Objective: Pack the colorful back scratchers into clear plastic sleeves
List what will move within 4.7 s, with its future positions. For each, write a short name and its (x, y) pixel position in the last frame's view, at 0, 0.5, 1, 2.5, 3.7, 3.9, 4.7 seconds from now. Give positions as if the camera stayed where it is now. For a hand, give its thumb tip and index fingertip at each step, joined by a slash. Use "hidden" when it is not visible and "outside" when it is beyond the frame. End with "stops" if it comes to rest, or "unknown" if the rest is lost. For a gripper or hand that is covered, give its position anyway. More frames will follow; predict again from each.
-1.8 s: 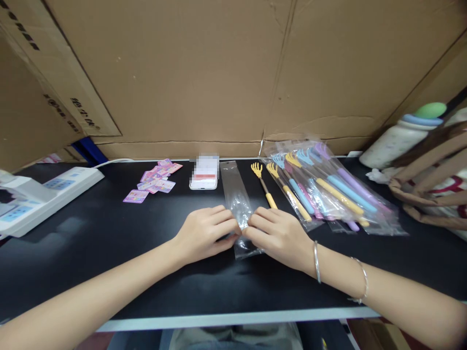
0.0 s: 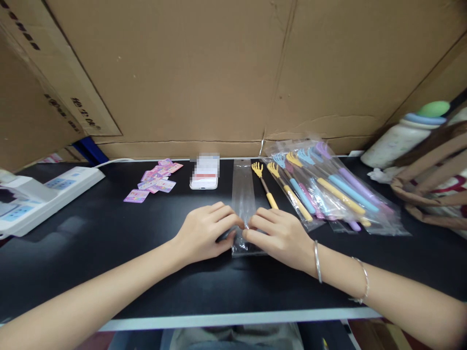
clear plastic sleeve: (244, 204) (243, 204) (238, 202) (239, 205) (237, 199) (236, 199) (237, 192)
yellow back scratcher: (266, 188) (266, 188) (266, 188) (266, 188) (266, 188) (270, 197) (276, 179)
left hand: (230, 227)/(238, 227) (231, 226)/(236, 227) (233, 225)/(231, 231) (234, 226)/(229, 233) (230, 221)/(229, 224) (229, 220)/(229, 223) (224, 216)/(232, 213)
right hand: (247, 229)/(250, 236) (245, 229)/(247, 234) (250, 223)/(248, 229) (258, 220)/(249, 226) (257, 220)/(254, 211) (269, 211)/(272, 203) (292, 193)/(287, 184)

